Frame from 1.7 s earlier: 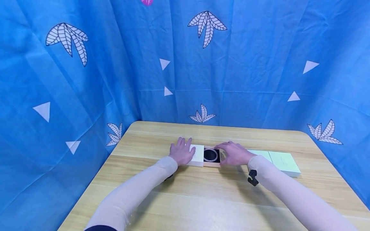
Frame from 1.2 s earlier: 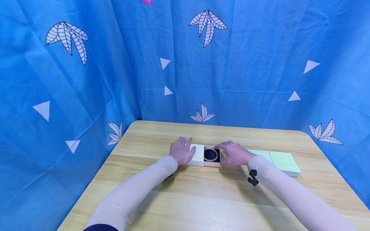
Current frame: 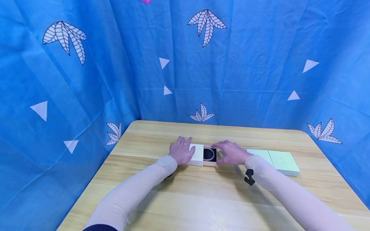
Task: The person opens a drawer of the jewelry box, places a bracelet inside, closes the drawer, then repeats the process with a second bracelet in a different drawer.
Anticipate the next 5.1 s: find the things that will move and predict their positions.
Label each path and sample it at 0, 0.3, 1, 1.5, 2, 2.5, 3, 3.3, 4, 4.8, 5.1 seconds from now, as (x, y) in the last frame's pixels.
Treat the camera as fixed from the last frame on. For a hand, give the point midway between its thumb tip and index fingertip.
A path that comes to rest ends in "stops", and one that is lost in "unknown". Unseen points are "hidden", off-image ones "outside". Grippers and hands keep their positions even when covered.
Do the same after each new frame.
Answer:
right hand: (212, 156) (210, 155) (207, 155) (204, 155) (203, 155) (202, 155) (200, 156) (200, 156) (200, 154) stops

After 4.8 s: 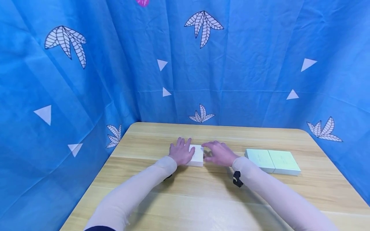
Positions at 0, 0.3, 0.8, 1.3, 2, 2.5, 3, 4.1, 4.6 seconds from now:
pale pink jewelry box with sliding drawer: (194, 155) (194, 155) (194, 155) (193, 155) (193, 155) (193, 155) (198, 155) (219, 157) (225, 158)
left hand: (190, 143) (190, 143) (190, 144) (189, 144) (191, 152) (191, 153) (196, 152) (217, 155) (222, 156)
right hand: (200, 154) (201, 152) (197, 154) (195, 154) (195, 154) (195, 154) (200, 153) (221, 155) (227, 157)

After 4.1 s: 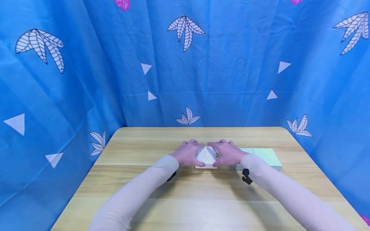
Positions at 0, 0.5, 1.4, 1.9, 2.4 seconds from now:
pale pink jewelry box with sliding drawer: (206, 157) (212, 158) (220, 159) (222, 159) (224, 158)
left hand: (204, 156) (209, 156) (218, 157) (220, 157) (222, 157)
right hand: (207, 156) (213, 157) (222, 158) (224, 157) (226, 157)

